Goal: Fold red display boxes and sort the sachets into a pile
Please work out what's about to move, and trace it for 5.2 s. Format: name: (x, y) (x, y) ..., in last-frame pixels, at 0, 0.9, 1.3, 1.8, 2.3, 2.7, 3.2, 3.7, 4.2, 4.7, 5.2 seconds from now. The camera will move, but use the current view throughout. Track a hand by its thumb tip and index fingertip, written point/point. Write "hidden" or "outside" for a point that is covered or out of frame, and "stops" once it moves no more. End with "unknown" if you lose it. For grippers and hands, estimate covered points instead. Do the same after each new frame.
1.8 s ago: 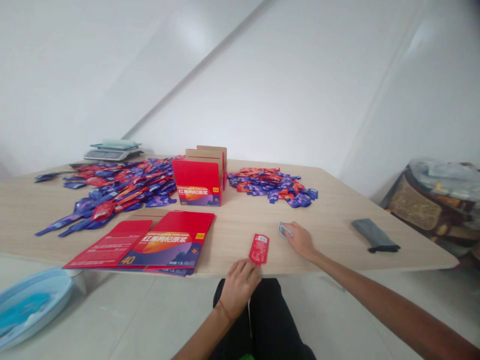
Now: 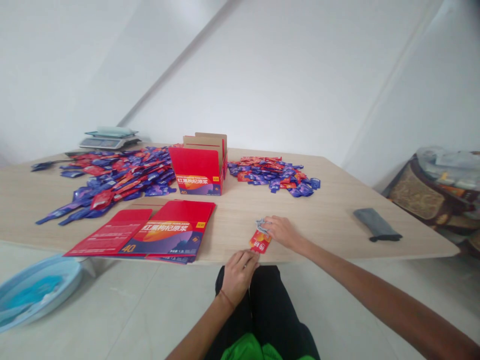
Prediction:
small light blue wiping cloth: (263, 226) (254, 240) (263, 224) (283, 215) (283, 215) (283, 215) (283, 215) (278, 212) (253, 233) (247, 242) (259, 219)
left hand: (257, 264)/(261, 257) (257, 264)/(261, 257) (257, 264)/(261, 257) (257, 263)/(261, 256) (257, 262)/(261, 260) (251, 248)/(247, 243) (257, 262)/(261, 258) stops
right hand: (266, 232)/(260, 231) (256, 247)/(252, 243) (266, 231)/(262, 230) (285, 216)/(282, 213) (287, 218)/(284, 213) (287, 218)/(284, 213) (286, 218)/(284, 213) (280, 215)/(275, 211) (259, 237)/(251, 235) (253, 244)/(245, 240) (264, 225)/(258, 223)

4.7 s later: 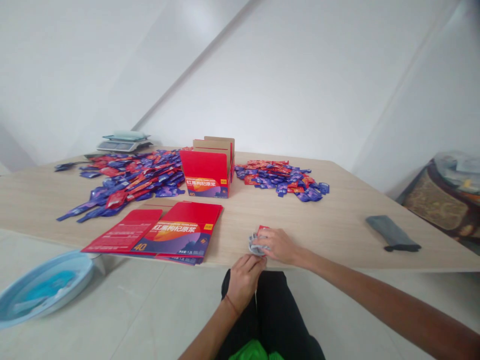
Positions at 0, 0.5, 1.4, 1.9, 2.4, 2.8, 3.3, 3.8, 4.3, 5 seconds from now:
red sachet: (262, 240) (264, 241) (267, 240) (271, 245) (272, 246) (273, 245) (269, 248) stops
small light blue wiping cloth: (255, 245) (267, 223) (293, 219) (293, 219) (292, 217) (292, 219) (268, 243) (269, 230) (261, 247) (264, 232)
left hand: (263, 266)/(268, 266) (264, 267)/(269, 263) (264, 267)/(271, 261) (262, 267)/(265, 269) (261, 256)/(262, 251) (268, 271)/(273, 268) (265, 269)/(271, 269) stops
right hand: (261, 247)/(253, 244) (272, 229)/(266, 226) (296, 222)/(293, 216) (296, 222)/(293, 216) (297, 221)/(293, 215) (297, 222)/(292, 217) (273, 244)/(267, 240) (276, 235)/(269, 234) (265, 249)/(259, 246) (269, 238)/(265, 237)

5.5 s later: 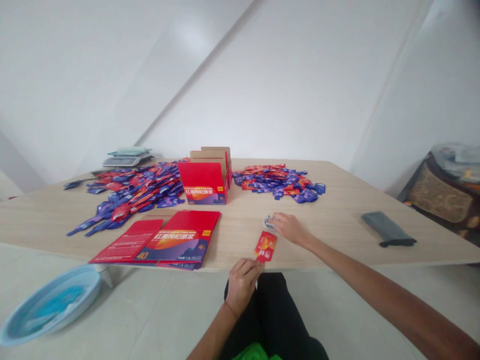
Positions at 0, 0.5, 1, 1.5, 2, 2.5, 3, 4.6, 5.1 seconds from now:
red sachet: (265, 246) (270, 245) (271, 240) (259, 213) (249, 217) (248, 217) (247, 216) (240, 212) (240, 212)
small light blue wiping cloth: (270, 223) (327, 226) stops
left hand: (261, 270)/(266, 269) (269, 258)/(267, 245) (269, 249)/(268, 232) (261, 223)/(272, 223) (240, 210)/(250, 206) (252, 239)/(255, 227) (255, 238)/(258, 223) (285, 192)/(281, 185) (283, 194)/(280, 190)
right hand: (276, 226)/(270, 223) (329, 226)/(326, 223) (330, 229)/(327, 224) stops

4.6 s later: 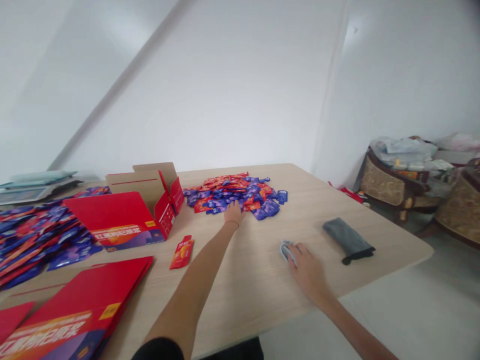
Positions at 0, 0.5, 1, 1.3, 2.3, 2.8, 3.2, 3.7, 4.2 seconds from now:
small light blue wiping cloth: (287, 251) (288, 250) (287, 252) (289, 252) (286, 252) (205, 305) (220, 271) (206, 293) (212, 285)
purple sachet: hidden hidden (232, 229) (221, 273) (213, 297) (203, 304) (206, 309) (205, 312) (205, 314)
left hand: (244, 211)/(239, 203) (242, 214)/(239, 208) (223, 231)/(227, 234) (213, 279)/(217, 272) (203, 347)/(212, 333) (198, 353)/(210, 337) stops
right hand: (291, 255)/(287, 248) (292, 256)/(289, 248) (293, 256)/(290, 248) (293, 256)/(290, 248) (291, 257)/(286, 252) (209, 306)/(203, 305) (220, 282)/(219, 285) (208, 297)/(203, 298) (212, 296)/(211, 296)

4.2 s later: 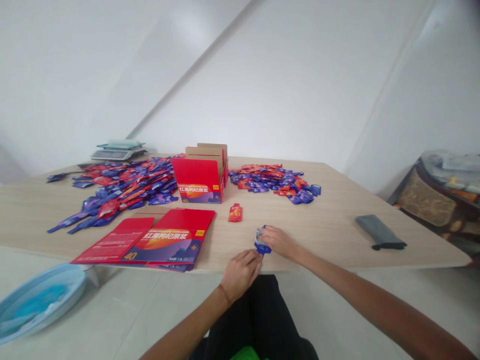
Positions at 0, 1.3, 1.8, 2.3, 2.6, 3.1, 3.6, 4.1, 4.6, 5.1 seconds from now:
small light blue wiping cloth: (260, 235) (296, 224) (295, 223) (294, 223) (293, 223) (252, 245) (263, 224) (252, 247) (262, 227) (305, 223)
left hand: (260, 265)/(266, 260) (256, 274)/(258, 276) (254, 255)/(253, 251) (257, 271)/(263, 266) stops
right hand: (261, 242)/(259, 243) (299, 226)/(294, 222) (299, 227)/(294, 222) (298, 226)/(293, 222) (295, 223)/(290, 223) (254, 253)/(251, 254) (265, 227)/(261, 228) (253, 255)/(250, 253) (262, 231)/(261, 233) (311, 225)/(303, 223)

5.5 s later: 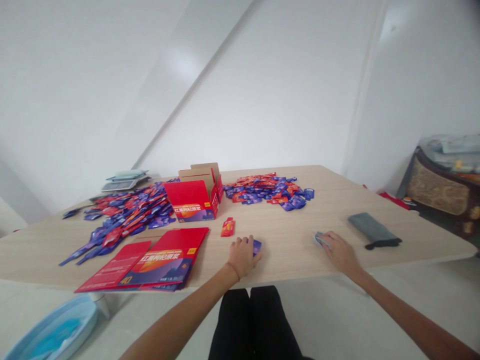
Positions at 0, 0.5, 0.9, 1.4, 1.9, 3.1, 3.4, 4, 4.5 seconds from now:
purple sachet: (256, 247) (250, 233) (246, 222) (236, 224) stops
red sachet: hidden hidden hidden (279, 199) (279, 199) (277, 196) (275, 194) (269, 241) (267, 248)
left hand: (260, 253)/(253, 239) (244, 237)/(249, 235) (239, 225)/(247, 221) (278, 258)/(283, 244) (277, 260)/(282, 244) (275, 205)/(280, 202) (276, 204)/(280, 202) (265, 246)/(268, 241) (264, 257)/(269, 250)

